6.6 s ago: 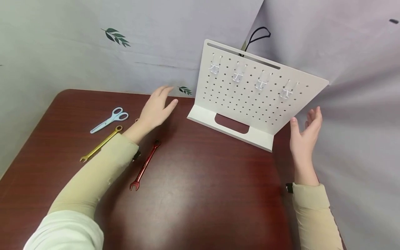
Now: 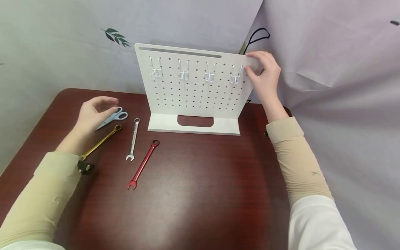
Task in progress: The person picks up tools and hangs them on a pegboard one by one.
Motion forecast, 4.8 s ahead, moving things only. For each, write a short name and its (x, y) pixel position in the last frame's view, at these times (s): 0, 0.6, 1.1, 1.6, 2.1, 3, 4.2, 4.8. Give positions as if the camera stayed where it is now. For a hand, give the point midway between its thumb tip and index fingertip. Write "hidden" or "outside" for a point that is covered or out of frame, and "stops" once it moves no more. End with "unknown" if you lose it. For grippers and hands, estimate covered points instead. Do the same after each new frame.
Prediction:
light blue scissors: (112, 119) (112, 119) (112, 118) (111, 118) (108, 118) (118, 103) (140, 83) (149, 83)
left hand: (111, 104) (100, 116) (101, 121) (100, 122) (98, 122) (110, 105) (133, 88) (145, 89)

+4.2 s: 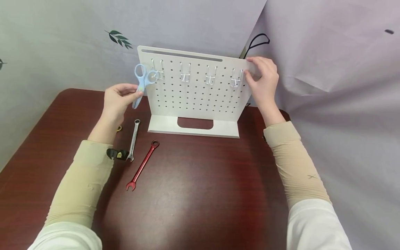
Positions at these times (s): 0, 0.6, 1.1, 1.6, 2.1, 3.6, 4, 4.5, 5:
light blue scissors: (143, 84) (150, 84) (158, 84) stops
gold wrench: (119, 129) (119, 129) (119, 129) (119, 129) (119, 129) (109, 136) (109, 137) (107, 136) (107, 133)
left hand: (135, 89) (146, 91) (148, 92) (130, 104) (114, 122) (101, 139) (101, 139) (99, 139) (99, 134)

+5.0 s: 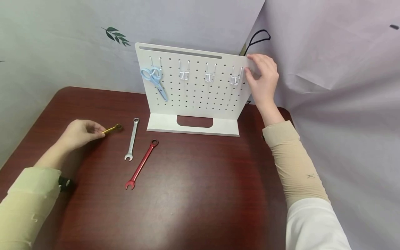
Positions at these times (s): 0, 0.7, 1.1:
gold wrench: (103, 133) (124, 113) (139, 104)
left hand: (98, 134) (121, 113) (140, 102)

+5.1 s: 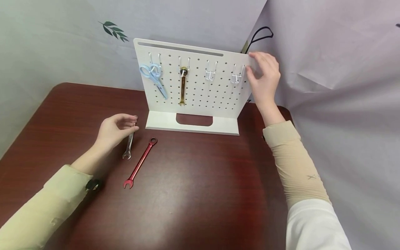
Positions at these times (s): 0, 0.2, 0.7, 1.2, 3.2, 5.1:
silver wrench: (131, 139) (131, 139) (131, 137) (130, 137) (136, 128) (201, 101)
left hand: (132, 123) (127, 126) (126, 130) (127, 131) (133, 125) (201, 97)

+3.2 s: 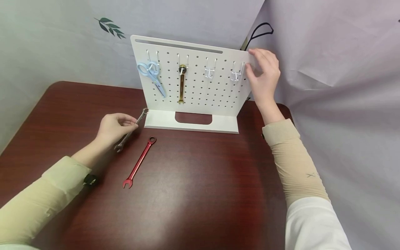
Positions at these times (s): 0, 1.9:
silver wrench: (133, 128) (201, 100)
left hand: (131, 124) (200, 95)

